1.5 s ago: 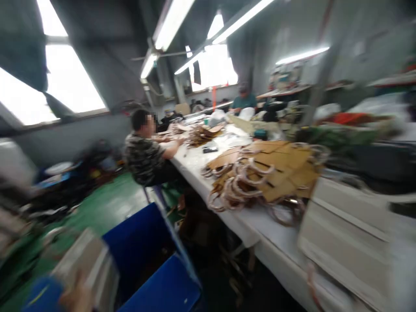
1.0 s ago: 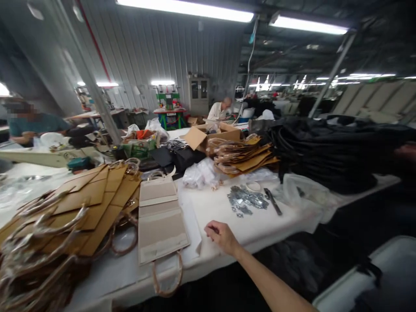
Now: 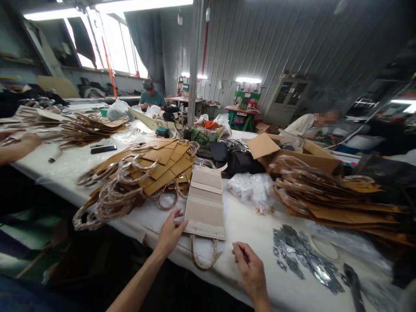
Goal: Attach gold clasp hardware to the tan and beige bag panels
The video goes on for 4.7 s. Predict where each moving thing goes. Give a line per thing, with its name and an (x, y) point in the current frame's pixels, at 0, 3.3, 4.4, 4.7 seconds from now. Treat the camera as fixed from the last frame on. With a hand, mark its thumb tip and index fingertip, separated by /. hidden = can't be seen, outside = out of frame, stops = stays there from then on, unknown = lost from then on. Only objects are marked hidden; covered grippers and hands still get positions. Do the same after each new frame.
tan and beige bag panel with handles: (205, 204) (238, 285) (242, 284) (242, 276)
left hand: (187, 221)/(181, 210) (228, 227)/(232, 226) (231, 229)/(224, 212) (229, 231)/(227, 220)

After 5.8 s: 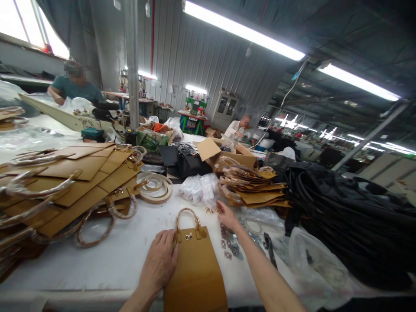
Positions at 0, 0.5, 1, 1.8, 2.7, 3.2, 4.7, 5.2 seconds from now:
tan and beige bag panel with handles: (194, 277) (194, 277) (194, 277) (189, 309) (187, 310) (187, 309) (190, 311) (191, 306)
small gold clasp fitting: hidden (217, 211) (197, 229) (191, 235) (176, 243) (176, 240) (173, 240) (171, 241)
left hand: (175, 244)/(178, 233) (174, 245)/(178, 234) (174, 247)/(176, 231) (179, 235)/(175, 237) (169, 238)/(173, 234) stops
right hand: (218, 214)/(216, 202) (218, 209)/(219, 208) (199, 231)/(199, 226) (193, 237)/(192, 232) (177, 244)/(178, 241) (176, 245)/(177, 240) (175, 242)/(171, 240) (174, 243)/(172, 244)

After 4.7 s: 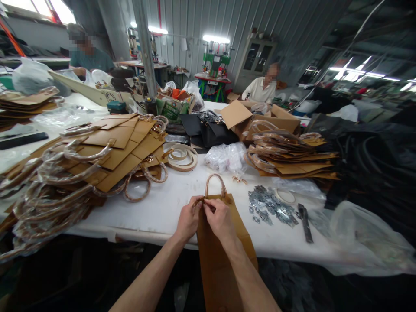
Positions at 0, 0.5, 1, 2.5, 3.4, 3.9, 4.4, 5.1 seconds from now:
tan and beige bag panel with handles: (224, 257) (224, 253) (224, 252) (228, 239) (231, 251) (232, 250) (232, 253) (232, 254)
small gold clasp fitting: (203, 202) (201, 202) (202, 202) (205, 207) (209, 210) (208, 211) (208, 213) (207, 215)
small gold clasp fitting: hidden hidden hidden (241, 183) (239, 200) (243, 198) (235, 211) (240, 213)
left hand: (200, 202)/(205, 199) (200, 201)/(203, 197) (201, 201)/(203, 197) (206, 204)/(204, 204) (207, 207)/(206, 206) (207, 208)/(206, 207) (206, 209)/(205, 209) (205, 210)/(204, 211)
right hand: (205, 204)/(201, 201) (204, 204)/(203, 205) (205, 203)/(203, 205) (246, 187)/(242, 187) (240, 201)/(238, 198) (243, 198)/(243, 195) (237, 214)/(235, 210) (236, 213)/(240, 214)

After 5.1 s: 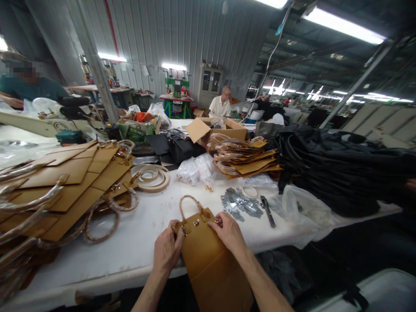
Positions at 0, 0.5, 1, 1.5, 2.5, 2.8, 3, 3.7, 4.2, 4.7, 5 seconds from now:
tan and beige bag panel with handles: (213, 263) (212, 266) (210, 271) (209, 269) (209, 271) (211, 271) (211, 271) (210, 272) (209, 275) stops
small gold clasp fitting: (215, 220) (209, 220) (214, 220) (212, 220) (210, 216) (209, 216) (209, 216) (206, 215) (203, 215) (213, 218) (205, 220)
left hand: (181, 227)/(181, 229) (179, 230)/(182, 225) (189, 219)/(199, 210) (204, 214)/(204, 215) (202, 216)/(205, 212) (196, 217)/(196, 213) (200, 212)/(196, 212) (201, 210)/(197, 216) (201, 210)/(197, 216) (198, 207)/(197, 216) (196, 207)/(198, 217)
right hand: (212, 221)/(215, 221) (212, 219)/(210, 220) (218, 218)/(215, 218) (214, 220)/(212, 220) (210, 214)/(211, 217) (210, 215)/(211, 216) (211, 216)/(210, 215) (210, 218)/(207, 215) (206, 219)/(202, 215) (217, 223)/(217, 216) (207, 224)/(212, 211)

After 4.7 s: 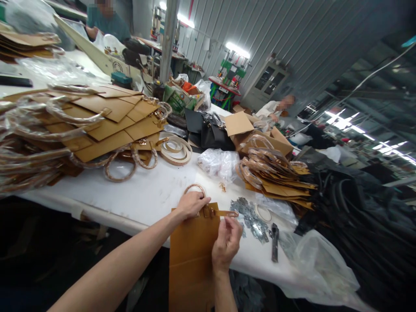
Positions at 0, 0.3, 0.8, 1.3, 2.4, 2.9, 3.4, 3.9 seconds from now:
tan and beige bag panel with handles: (193, 262) (191, 264) (192, 262) (194, 266) (207, 308) (226, 297) (222, 307) (205, 264)
small gold clasp fitting: (220, 216) (211, 213) (212, 212) (215, 214) hidden hidden hidden hidden
left hand: (209, 198)/(204, 205) (209, 197)/(205, 207) (195, 211)/(196, 204) (170, 213)/(167, 202) outside/(206, 273) (194, 272)/(196, 259) (185, 252)/(190, 249) (181, 220)/(180, 225)
right hand: (224, 223)/(225, 217) (212, 218)/(220, 208) (214, 217)/(216, 210) (220, 218)/(219, 212) outside/(229, 298) unknown

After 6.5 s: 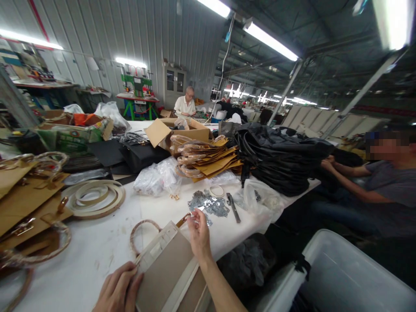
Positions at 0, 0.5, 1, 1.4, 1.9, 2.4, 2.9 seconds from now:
tan and beige bag panel with handles: hidden (177, 282) (177, 285) (177, 284) (177, 285) (174, 297) outside
small silver backing plate: hidden hidden hidden hidden hidden (202, 215) (134, 273)
right hand: (191, 218)/(194, 210) (212, 211)/(210, 210) (205, 221)/(204, 217) (207, 218)/(207, 218) (204, 211)/(200, 210) (203, 214)/(205, 214) (132, 278)/(140, 273)

